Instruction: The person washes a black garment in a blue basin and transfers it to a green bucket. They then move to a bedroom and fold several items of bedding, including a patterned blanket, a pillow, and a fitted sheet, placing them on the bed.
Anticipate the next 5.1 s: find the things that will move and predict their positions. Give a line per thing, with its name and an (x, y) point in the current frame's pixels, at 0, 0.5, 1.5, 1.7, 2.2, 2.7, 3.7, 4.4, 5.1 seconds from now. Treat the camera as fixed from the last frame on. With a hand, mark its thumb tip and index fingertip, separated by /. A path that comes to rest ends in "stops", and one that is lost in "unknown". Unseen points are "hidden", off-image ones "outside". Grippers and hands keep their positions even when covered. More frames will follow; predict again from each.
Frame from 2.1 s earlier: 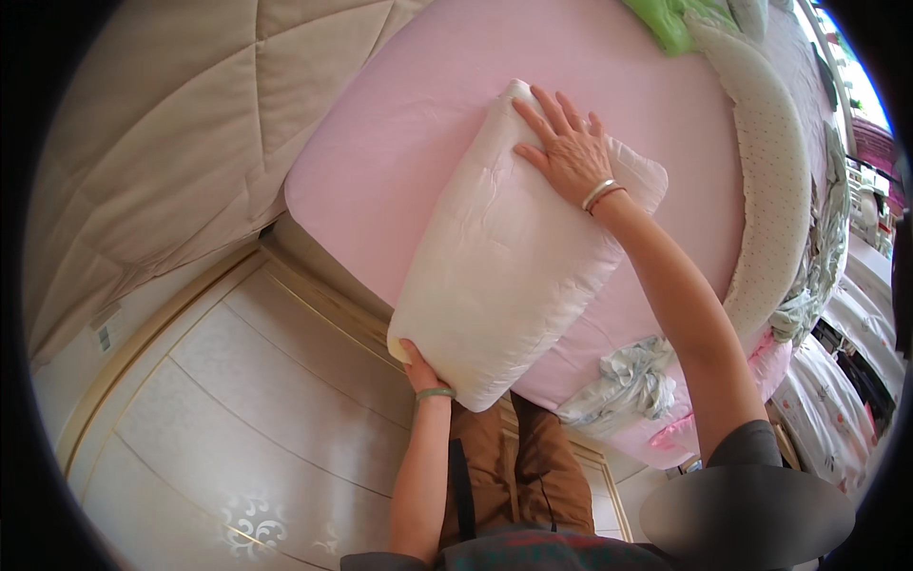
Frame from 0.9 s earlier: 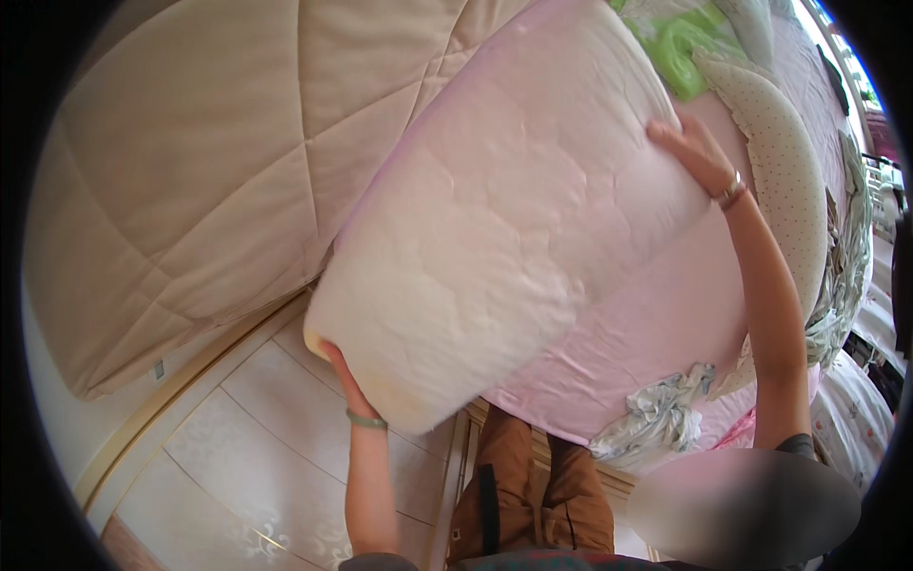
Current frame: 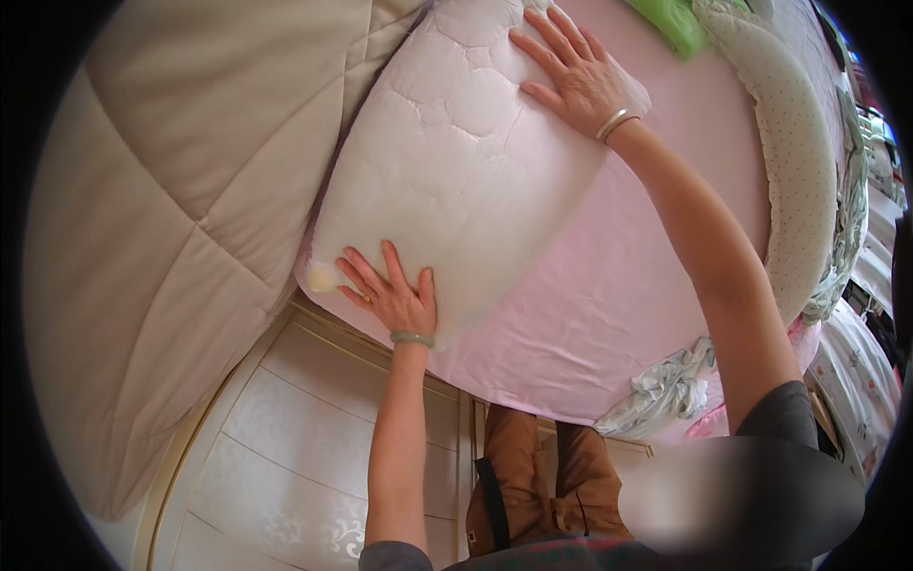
pink ruffled pillow: (799, 347) (799, 347) (799, 347) (799, 347) (792, 417) (779, 477) (761, 412) (488, 171) (474, 191)
left hand: (427, 268)/(384, 241) (492, 370)/(500, 350) (601, 418)/(616, 400) (633, 404)/(647, 385) (696, 408)/(696, 397) (745, 373)/(729, 367) (463, 516)/(472, 483) (396, 432)/(353, 425) (330, 287)/(292, 251)
right hand: (525, 84)/(517, 36) (631, 202)/(647, 167) (669, 394)/(679, 377) (710, 403)/(706, 395) (727, 423)/(723, 416) (748, 534)/(761, 520) unknown

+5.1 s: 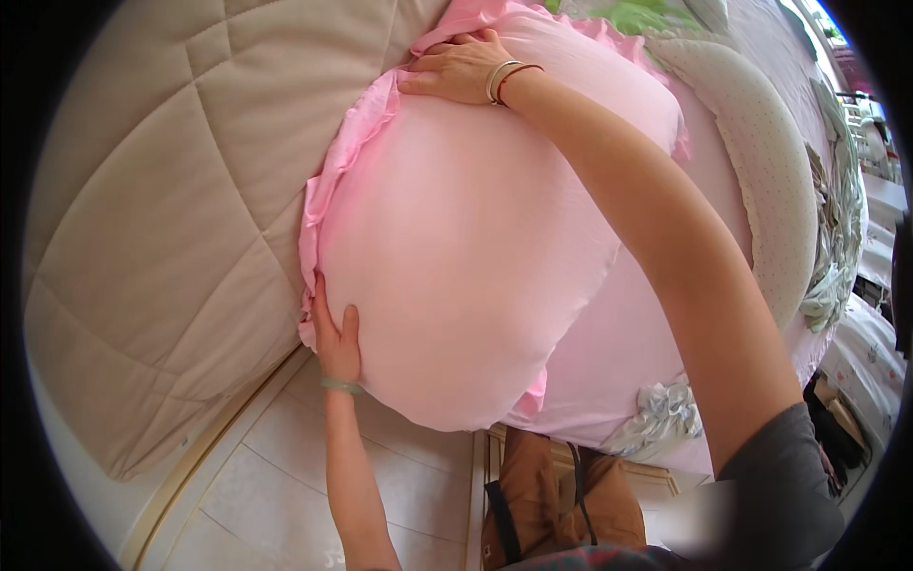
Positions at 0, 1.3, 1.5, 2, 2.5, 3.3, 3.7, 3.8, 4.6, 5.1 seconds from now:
pink ruffled pillow: (471, 228) (464, 196) stops
white and blue floral pajama pants: (656, 421) (656, 421) (656, 421) (660, 397) (679, 405) (644, 404) (719, 424) (730, 402) (712, 402) (712, 402)
white and blue floral pajama top: (682, 404) (682, 404) (682, 404) (683, 427) (681, 413) (655, 418) (740, 395) (752, 375) (745, 371) (745, 371)
left hand: (352, 307)/(321, 277) (558, 399)/(567, 378) (557, 451)/(563, 434) (651, 432)/(649, 406) (692, 408)/(709, 391) (650, 414)/(647, 393) (743, 422)/(742, 403) (740, 416)/(747, 397) (588, 422)/(604, 412) (585, 471)/(594, 455)
right hand: (416, 87)/(413, 65) (552, 441)/(548, 422) (562, 460)/(555, 450) (664, 416)/(675, 397) (716, 386)/(734, 377) (704, 381)/(707, 364) (683, 462)/(682, 454) (683, 471)/(681, 465) (635, 431)/(633, 420) (685, 402)/(680, 385)

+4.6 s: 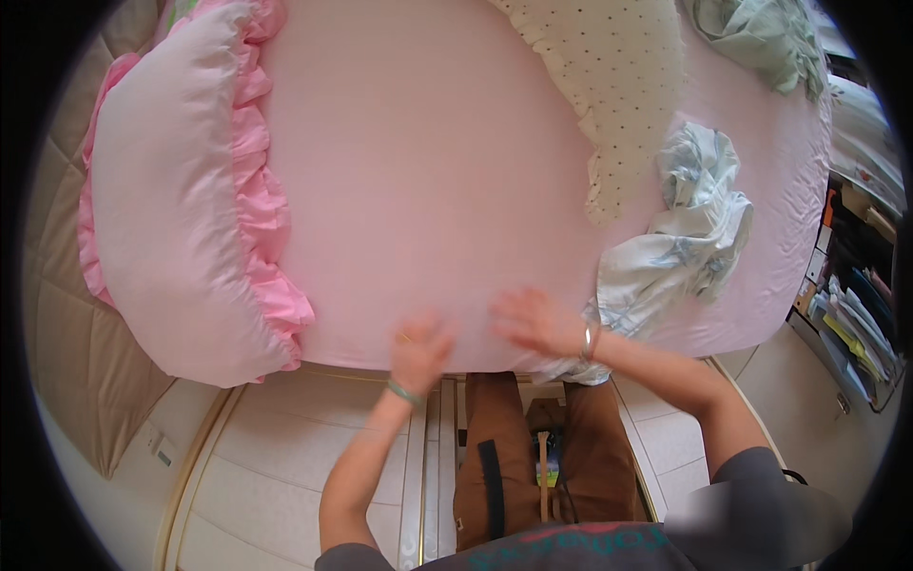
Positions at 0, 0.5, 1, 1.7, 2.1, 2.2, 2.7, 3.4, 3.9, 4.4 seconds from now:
cream dotted crescent pillow: (599, 50) (599, 50) outside outside stops
white and blue floral pajama pants: (678, 250) (678, 250) (678, 250) (678, 250) (703, 277) (742, 287) (757, 405) (746, 451) (736, 498) (820, 522)
left hand: (442, 344)/(449, 325) (490, 406)/(490, 382) (615, 334)/(613, 306) (590, 333)/(587, 322) (654, 324)/(650, 312) (675, 329)/(671, 315) (780, 387)/(783, 359) outside/(820, 508) unknown
right hand: (517, 338)/(495, 325) (567, 271)/(554, 247) (754, 66)/(763, 54) (742, 228)/(754, 219) (757, 276)/(752, 273) (799, 300)/(795, 298) (802, 549)/(800, 543) (758, 551)/(786, 551) (772, 471)/(802, 444) unknown

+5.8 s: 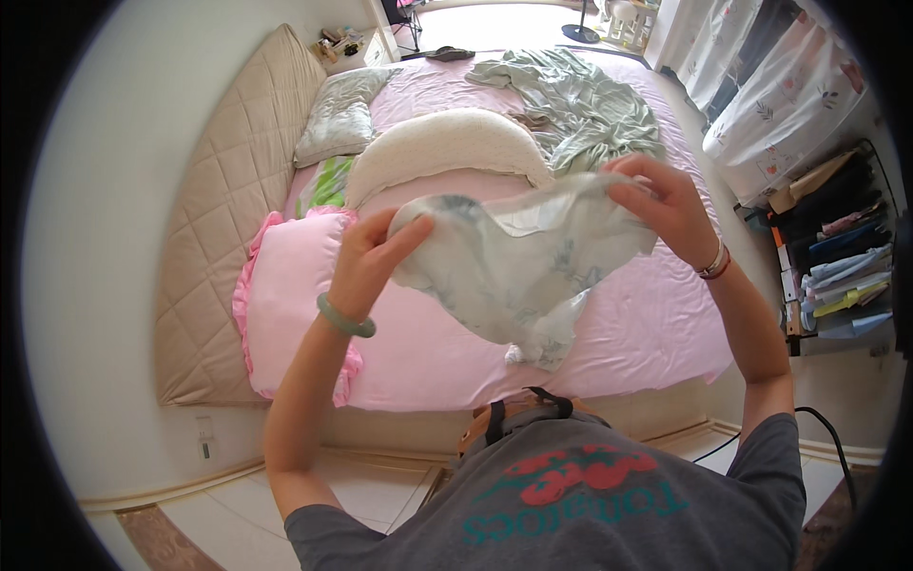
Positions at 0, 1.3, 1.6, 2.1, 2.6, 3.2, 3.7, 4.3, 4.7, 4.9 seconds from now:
white and blue floral pajama pants: (521, 264) (554, 180) (489, 274) (410, 330) (411, 302) stops
white and blue floral pajama top: (525, 354) (525, 354) (525, 354) (525, 354) (525, 354) (539, 251) (551, 252) (521, 295) (513, 298) (513, 279)
left hand: (430, 231)/(437, 225) (466, 281)/(491, 282) (463, 420)/(464, 406) (422, 466)/(419, 462) (425, 421)/(415, 400) (525, 401)/(526, 400) (531, 305)/(539, 310) (478, 333)/(472, 339) (483, 324)/(483, 325) (473, 320)/(480, 318)
right hand: (615, 189)/(609, 181) (562, 24)/outside (500, 129)/(500, 123) (413, 240)/(421, 235) (485, 333)/(474, 313) (575, 297)/(583, 291) (576, 307)/(572, 310) (543, 334)/(547, 326) (553, 352)/(558, 344) (558, 337)/(561, 332)

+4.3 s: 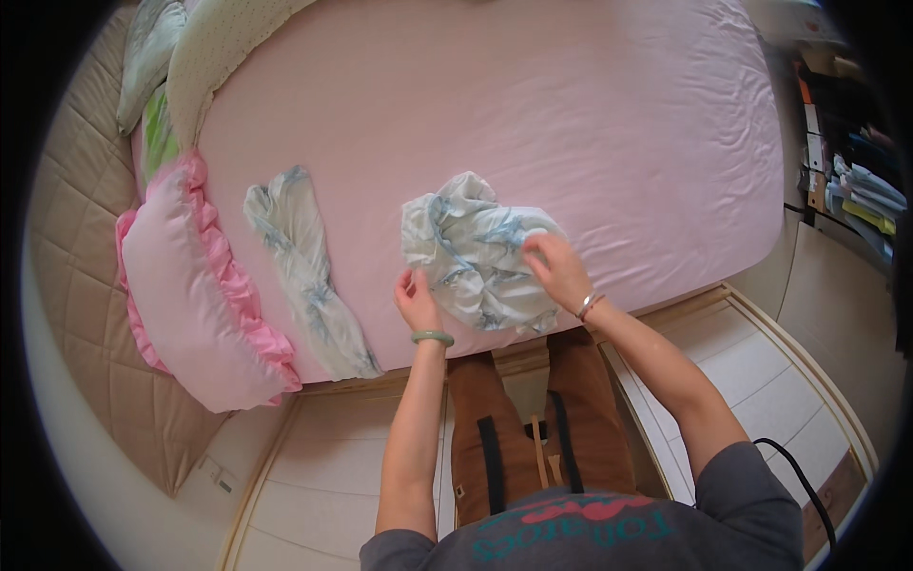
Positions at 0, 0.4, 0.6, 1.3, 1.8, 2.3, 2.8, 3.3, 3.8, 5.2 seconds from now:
white and blue floral pajama top: (478, 257) (482, 256) (479, 258) (445, 366) (434, 495) (252, 562) outside (299, 551) (360, 511) (328, 465)
left hand: (423, 267)/(418, 267) (427, 245)/(429, 241) (405, 272)/(416, 259) (386, 414)/(388, 397) (282, 438)/(264, 432) (189, 470)/(167, 436) (236, 546)/(208, 515) outside outside (353, 417)/(390, 402)
right hand: (529, 261)/(534, 243) (548, 273)/(553, 253) (555, 260)/(559, 247) (503, 285)/(501, 276) (696, 300)/(718, 277) (584, 545)/outside outside (347, 412)/(340, 383) (329, 359)/(330, 343) (261, 453)/(261, 441)

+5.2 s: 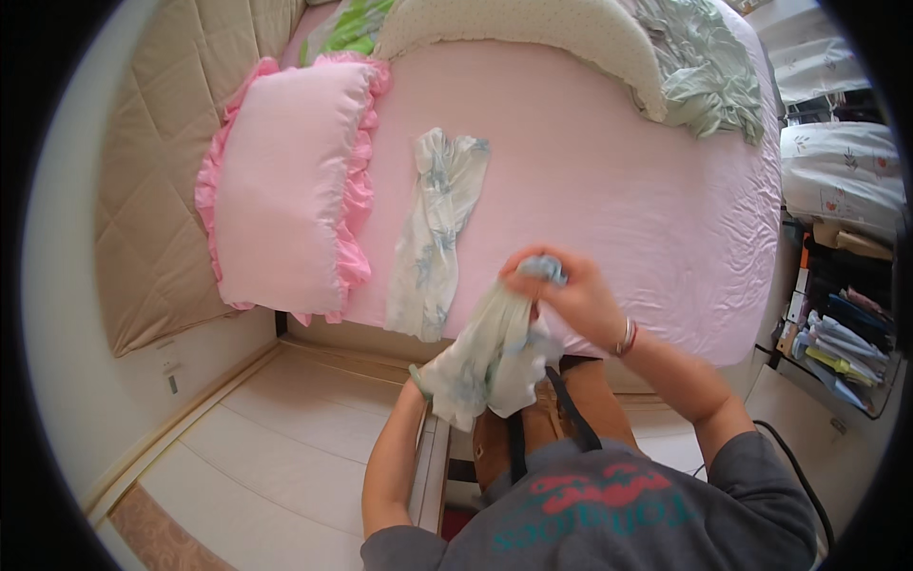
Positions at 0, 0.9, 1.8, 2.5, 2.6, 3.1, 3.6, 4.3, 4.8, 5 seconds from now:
white and blue floral pajama top: (488, 350) (476, 241) (467, 254) stops
left hand: (471, 337)/(493, 342) (491, 339)/(497, 327) (596, 363)/(611, 349) (598, 372)/(611, 361) (603, 388)/(615, 378) (661, 337)/(674, 325) (667, 367)/(679, 359) (711, 367)/(719, 363) (718, 371)/(721, 370) (718, 373)/(720, 371)
right hand: (512, 286)/(508, 279) (511, 158)/(509, 154) (688, 312)/(706, 305) (671, 267)/(685, 253) (707, 293)/(722, 285) (717, 307)/(730, 300) (745, 311)/(757, 306) (744, 310)/(747, 312) stops

